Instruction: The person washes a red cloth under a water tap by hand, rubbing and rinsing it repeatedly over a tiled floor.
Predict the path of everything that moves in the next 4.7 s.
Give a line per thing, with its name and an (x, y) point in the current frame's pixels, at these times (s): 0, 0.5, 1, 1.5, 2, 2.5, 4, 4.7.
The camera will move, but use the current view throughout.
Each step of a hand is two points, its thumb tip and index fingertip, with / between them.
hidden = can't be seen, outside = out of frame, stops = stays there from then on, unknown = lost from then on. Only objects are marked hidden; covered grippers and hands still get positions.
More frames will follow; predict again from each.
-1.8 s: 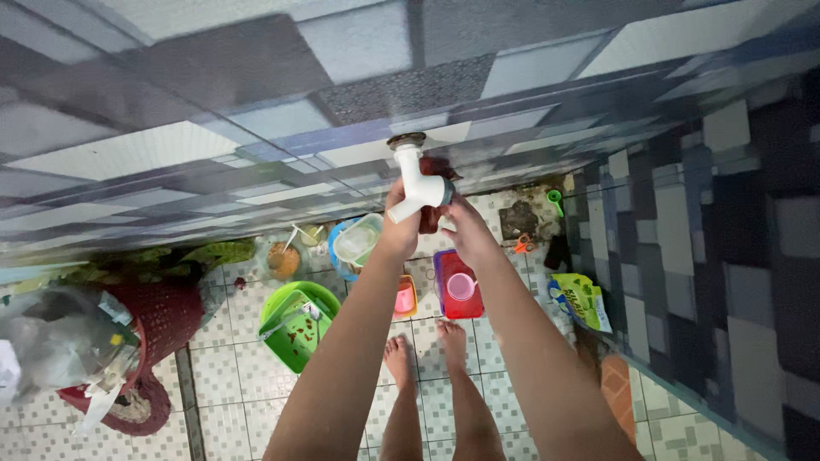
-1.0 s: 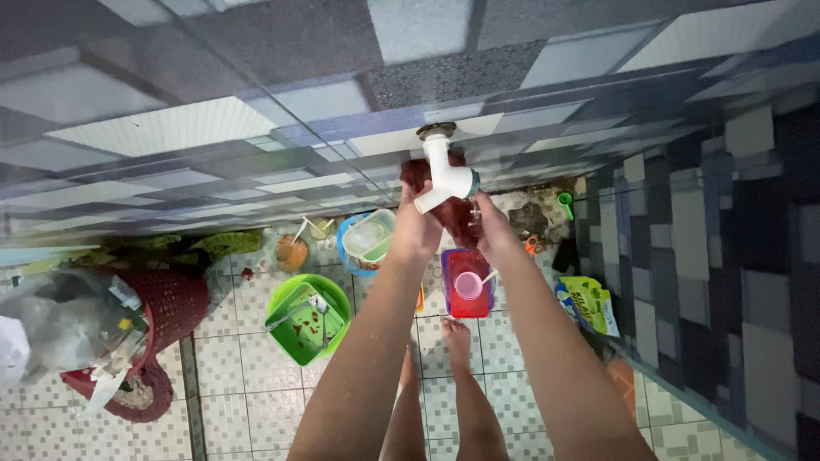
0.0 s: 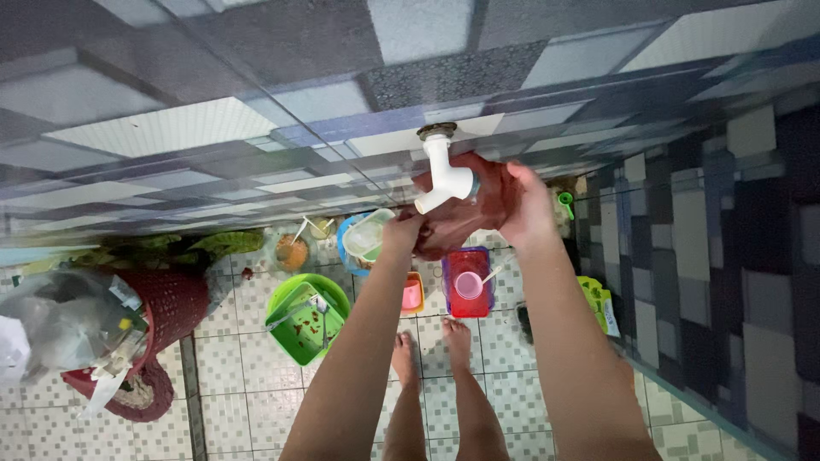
dark red cloth: (469, 207) (458, 211) (476, 173) (491, 183) (464, 200) (452, 181) (443, 175) (450, 161)
left hand: (424, 212)/(424, 217) (453, 187)/(462, 197) (457, 217)/(444, 193) (443, 203)/(427, 167) (452, 197)/(460, 177) (457, 166)/(457, 151) (434, 206)/(424, 170) (442, 165)/(444, 159)
right hand: (511, 164)/(479, 151) (458, 192)/(446, 172) (498, 176)/(503, 149) (526, 200)/(533, 180) (480, 219)/(482, 212) (453, 197)/(448, 174) (460, 158)/(450, 153) (455, 179)/(454, 169)

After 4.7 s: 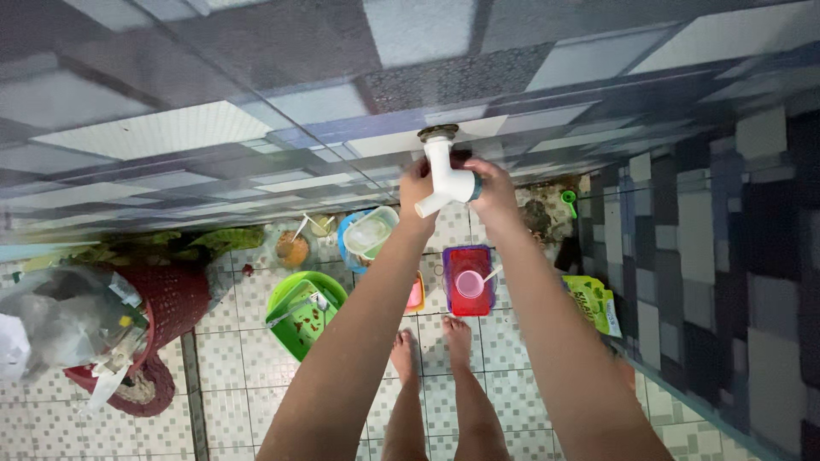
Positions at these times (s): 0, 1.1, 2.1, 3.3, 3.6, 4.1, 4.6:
dark red cloth: (452, 163) (416, 201) (424, 204) (457, 202) (450, 167) hidden hidden
left hand: (445, 166)/(446, 160) (397, 189)/(408, 196) (415, 193)/(427, 193) (437, 170)/(446, 174) (469, 175)/(465, 172) (453, 187)/(443, 183) (450, 185)/(448, 180)
right hand: (458, 181)/(457, 171) (461, 178)/(447, 174) (454, 188)/(444, 188) (463, 201)/(457, 209) (439, 227)/(472, 177) (419, 176)/(446, 182) (436, 172)/(435, 177)

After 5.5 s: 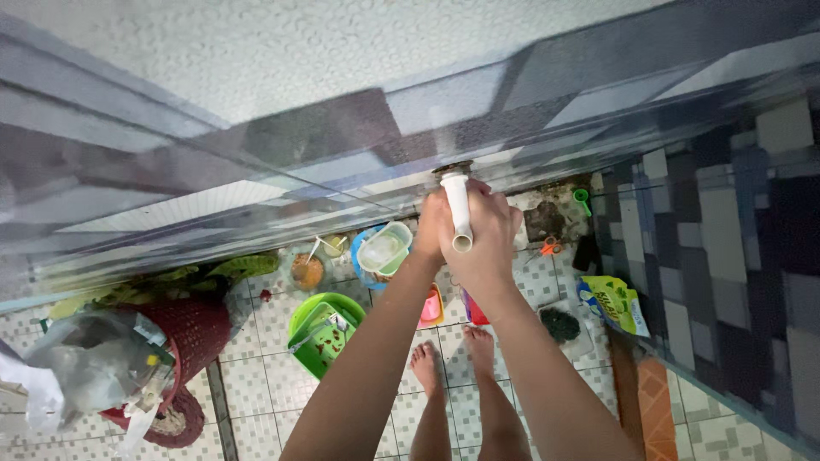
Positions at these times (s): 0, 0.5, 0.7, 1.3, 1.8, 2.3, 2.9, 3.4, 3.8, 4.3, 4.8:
dark red cloth: hidden hidden hidden hidden hidden hidden (467, 220) (465, 203) (490, 211) (472, 215) (489, 214)
left hand: (477, 211)/(479, 198) (468, 204)/(474, 196) (465, 196)/(466, 193) (472, 213)/(461, 209) (447, 187)/(462, 194) (472, 204)/(470, 202) (454, 194)/(455, 190) (457, 189)/(460, 188) (446, 223)/(449, 209) (467, 202)/(458, 198) (465, 198)/(458, 209)
right hand: (443, 211)/(451, 189) (429, 207)/(459, 188) (431, 203)/(452, 188) (440, 205)/(458, 205) (434, 203)/(457, 196) (417, 216)/(465, 193) (494, 265)/(537, 226) (481, 192)/(462, 211) (522, 193)/(498, 198) (491, 211)/(473, 209) (520, 207)/(516, 197)

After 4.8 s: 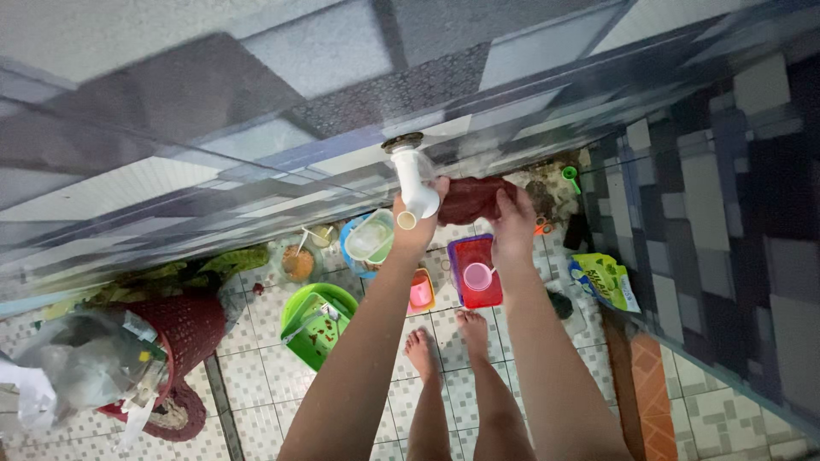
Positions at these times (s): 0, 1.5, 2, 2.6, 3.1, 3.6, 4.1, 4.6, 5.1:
dark red cloth: (470, 200) (463, 213) (451, 226) (452, 215) (469, 202) (465, 201) (480, 190) (474, 183) (466, 189)
left hand: (444, 185)/(439, 196) (450, 203)/(465, 184) (432, 199)/(432, 197) (421, 209)/(436, 204) (411, 213)/(414, 197) (447, 201)/(450, 185) (440, 201)/(433, 186) (459, 191)/(455, 190) (425, 187)/(430, 190)
right hand: (502, 191)/(498, 181) (478, 219)/(477, 175) (510, 190)/(505, 188) (468, 227)/(474, 208) (508, 189)/(511, 169) (479, 215)/(486, 195) (506, 198)/(504, 178) (480, 192)/(477, 177) (510, 182)/(514, 165)

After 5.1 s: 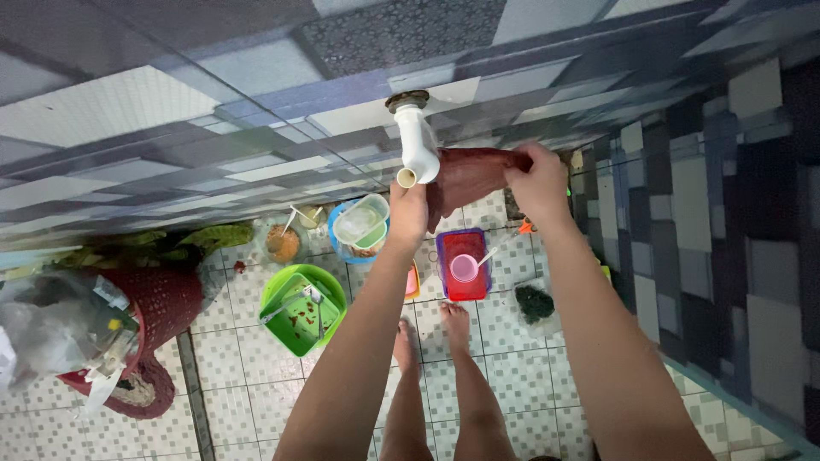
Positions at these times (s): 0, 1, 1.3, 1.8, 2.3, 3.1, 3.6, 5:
dark red cloth: (465, 175) (467, 189) (473, 181) (480, 191) (473, 205) (464, 175) (447, 170) (441, 194)
left hand: (423, 171)/(427, 175) (432, 169)/(422, 162) (406, 174)/(402, 173) (442, 202)/(416, 194) (442, 197)/(434, 207) (452, 175)/(446, 173) (432, 173)/(427, 166) (427, 183)/(420, 187)
right hand: (509, 170)/(514, 154) (499, 178)/(501, 170) (528, 148)/(518, 153) (523, 165)/(522, 148) (500, 194)/(508, 189) (470, 165)/(479, 156) (449, 175)/(450, 163) (455, 176)/(429, 166)

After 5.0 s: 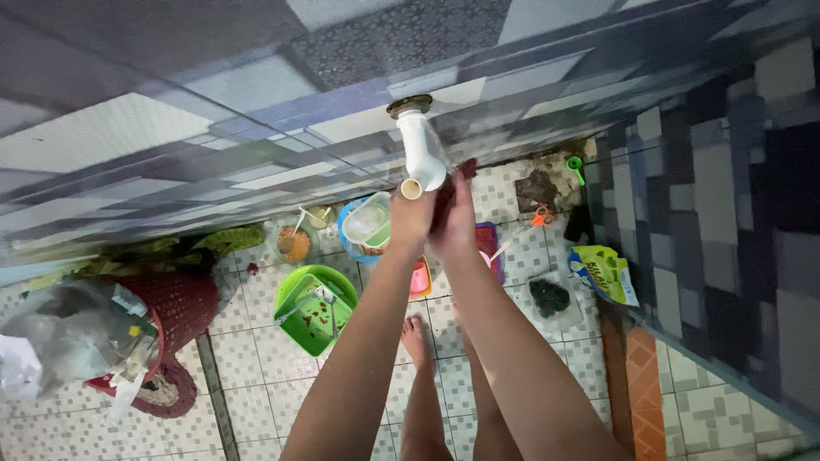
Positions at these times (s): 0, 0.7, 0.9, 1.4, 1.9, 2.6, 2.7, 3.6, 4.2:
dark red cloth: (447, 192) (458, 184) (449, 192) (438, 197) (448, 204) (444, 216) (443, 212) (447, 189) hidden
left hand: (432, 181)/(426, 186) (450, 170)/(447, 180) (433, 170)/(436, 176) (445, 207)/(430, 208) (432, 212)/(444, 216) (415, 195)/(416, 187) (423, 179)/(430, 180) (424, 156)/(416, 149) (445, 172)/(446, 165)
right hand: (460, 174)/(434, 164) (484, 170)/(462, 162) (469, 185)/(451, 196) (449, 181)/(439, 176) (468, 177)/(465, 172) (461, 174)/(458, 181) (453, 177)/(449, 188) (473, 172)/(446, 172) (463, 165)/(440, 169)

